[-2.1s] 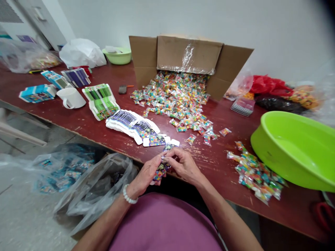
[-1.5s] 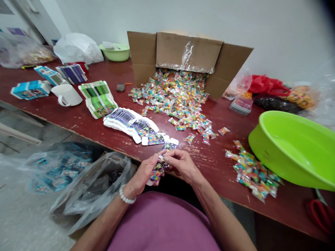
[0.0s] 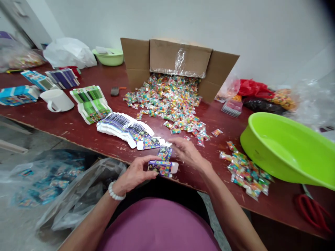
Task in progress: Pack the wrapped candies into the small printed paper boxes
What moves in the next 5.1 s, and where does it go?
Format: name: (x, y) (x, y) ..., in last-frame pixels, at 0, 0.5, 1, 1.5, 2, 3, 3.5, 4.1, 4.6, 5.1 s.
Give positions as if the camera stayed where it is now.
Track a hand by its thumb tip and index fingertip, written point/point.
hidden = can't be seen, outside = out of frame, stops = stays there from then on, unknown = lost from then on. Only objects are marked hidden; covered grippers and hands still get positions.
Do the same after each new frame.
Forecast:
purple printed candy box: (161, 168) (155, 161) (163, 169) (154, 171) (151, 177) (147, 173) (143, 171) hidden hidden hidden
purple printed candy box: (165, 152) (165, 152) (165, 152) (165, 152) (165, 152) (165, 152) (165, 152) (163, 157) (161, 161) (153, 170)
clear-wrapped colorful candy: (187, 138) (190, 136) (165, 157) hidden hidden hidden hidden hidden hidden hidden
left hand: (159, 173)/(161, 160) (160, 169)/(155, 161) (170, 180)/(171, 163) (154, 156)/(164, 158) (151, 155)/(163, 161) (149, 159)/(155, 159) (138, 155)/(150, 155) (106, 166)/(104, 159) (158, 161)/(158, 152) (165, 181)/(166, 180)
right hand: (172, 149)/(165, 146) (188, 137)/(185, 134) (168, 149)/(166, 150) (163, 157)/(160, 158) (159, 165)/(158, 167) (146, 183)/(149, 162) (140, 180)/(139, 161) (165, 155)/(171, 142) (169, 148)/(173, 146) (164, 160)/(162, 147)

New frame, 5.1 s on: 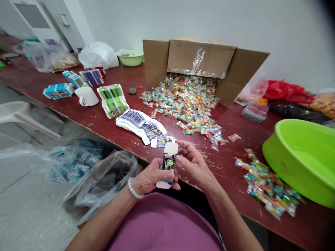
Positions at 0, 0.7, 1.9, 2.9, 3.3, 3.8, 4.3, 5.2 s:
purple printed candy box: (168, 165) (169, 164) (165, 170) (170, 166) (159, 185) (160, 171) (169, 170) (163, 174)
clear-wrapped orange candy: (234, 137) (234, 137) (234, 137) (234, 137) (223, 139) (208, 142) (176, 163) hidden
left hand: (177, 178)/(178, 177) (172, 165)/(165, 149) (162, 153)/(174, 165) (173, 157)/(175, 153) (160, 181)/(163, 168) (164, 174)/(165, 172) (171, 157)/(178, 165) (163, 152)/(173, 158)
right hand: (177, 157)/(175, 145) (175, 156)/(175, 153) (169, 159)/(170, 162) (190, 149)/(186, 145) (229, 139)/(227, 134) (215, 139)/(212, 138) (184, 155)/(179, 155) (168, 167)/(169, 167)

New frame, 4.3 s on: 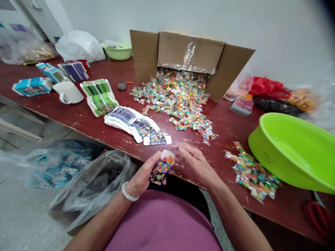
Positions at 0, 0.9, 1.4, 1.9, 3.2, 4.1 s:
purple printed candy box: (162, 168) (157, 172) (155, 174) hidden hidden hidden
purple printed candy box: (158, 139) (158, 139) (158, 139) (156, 139) (154, 169) (161, 174)
left hand: (163, 154)/(171, 162) (155, 150)/(166, 155) (157, 157)/(165, 155) unknown
right hand: (177, 152)/(171, 152) (161, 164)/(162, 164) (155, 174)/(155, 165) (162, 142)/(164, 132) (162, 162)/(160, 166) (165, 161)/(168, 155)

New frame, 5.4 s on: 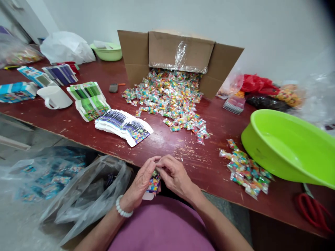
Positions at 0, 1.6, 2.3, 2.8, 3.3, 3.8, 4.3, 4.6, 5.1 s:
purple printed candy box: (153, 182) (151, 173) (147, 177) (146, 183) (148, 181) (143, 180) hidden hidden hidden
purple printed candy box: (138, 132) (138, 132) (138, 132) (138, 132) (138, 132) (138, 132) (138, 132) (137, 134) (139, 144)
clear-wrapped pink candy: (200, 140) (154, 169) hidden hidden hidden hidden hidden hidden hidden
right hand: (159, 168)/(156, 171) (164, 169)/(157, 169) (160, 162)/(163, 155) (155, 167)/(151, 170) (150, 171)/(150, 171) (139, 189)/(141, 169) (151, 135)/(154, 131) (144, 136)/(152, 132) (150, 131)/(154, 132)

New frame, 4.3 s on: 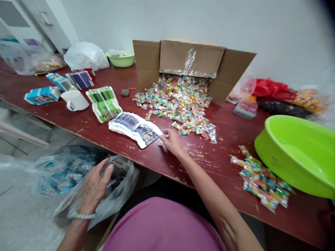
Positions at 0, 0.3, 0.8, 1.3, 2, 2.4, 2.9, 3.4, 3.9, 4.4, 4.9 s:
purple printed candy box: (148, 135) (147, 135) (150, 144) (157, 164) (166, 159) (166, 174) (157, 177) (156, 175) (161, 171) (155, 161) (162, 159)
clear-wrapped colorful candy: (184, 132) (184, 132) (184, 132) (184, 132) (184, 132) (184, 132) (184, 132) (184, 132) (184, 132) (185, 131) (172, 149)
left hand: (113, 164)/(111, 158) (143, 146)/(138, 137) (145, 144)/(139, 136) (164, 173)/(168, 174) (164, 162)/(155, 145) (164, 165)/(164, 159) (161, 162)/(161, 155) (153, 153)/(169, 165) (161, 154)/(167, 153) (160, 157)/(156, 148) (162, 162)/(158, 153)
right hand: (161, 137)/(163, 134) (154, 138)/(162, 134) (162, 133)/(165, 135) (165, 150)/(162, 144) (169, 153)/(171, 145) (169, 157)/(170, 161) (165, 161)/(166, 162) (161, 157)/(161, 161) (163, 158)/(161, 160) (183, 136)/(180, 132) (180, 145)/(176, 140)

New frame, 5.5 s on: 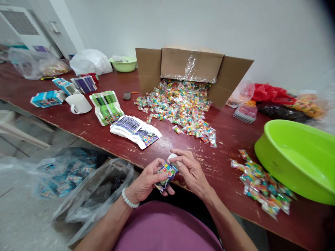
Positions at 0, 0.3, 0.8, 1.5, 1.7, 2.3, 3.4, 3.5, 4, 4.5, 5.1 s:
purple printed candy box: (166, 175) (165, 173) (164, 182) (163, 181) (162, 181) (160, 179) (160, 177) (159, 177) (159, 180) (160, 181) (148, 176)
left hand: (170, 173)/(170, 168) (169, 170)/(171, 163) (164, 168)/(173, 171) (162, 161)/(170, 175) (162, 161)/(170, 175) (161, 162)/(166, 171) (153, 157)/(168, 168) (153, 157)/(169, 167) (160, 161)/(166, 167) (159, 161)/(166, 176) (148, 160)/(150, 163)
right hand: (178, 162)/(170, 162) (175, 163)/(175, 151) (166, 168)/(167, 168) (166, 168)/(168, 170) (165, 168)/(166, 171) (165, 170)/(165, 169) (168, 169)/(166, 167) (168, 170)/(166, 169) (167, 170)/(165, 170) (165, 169)/(167, 173) (145, 192)/(149, 161)

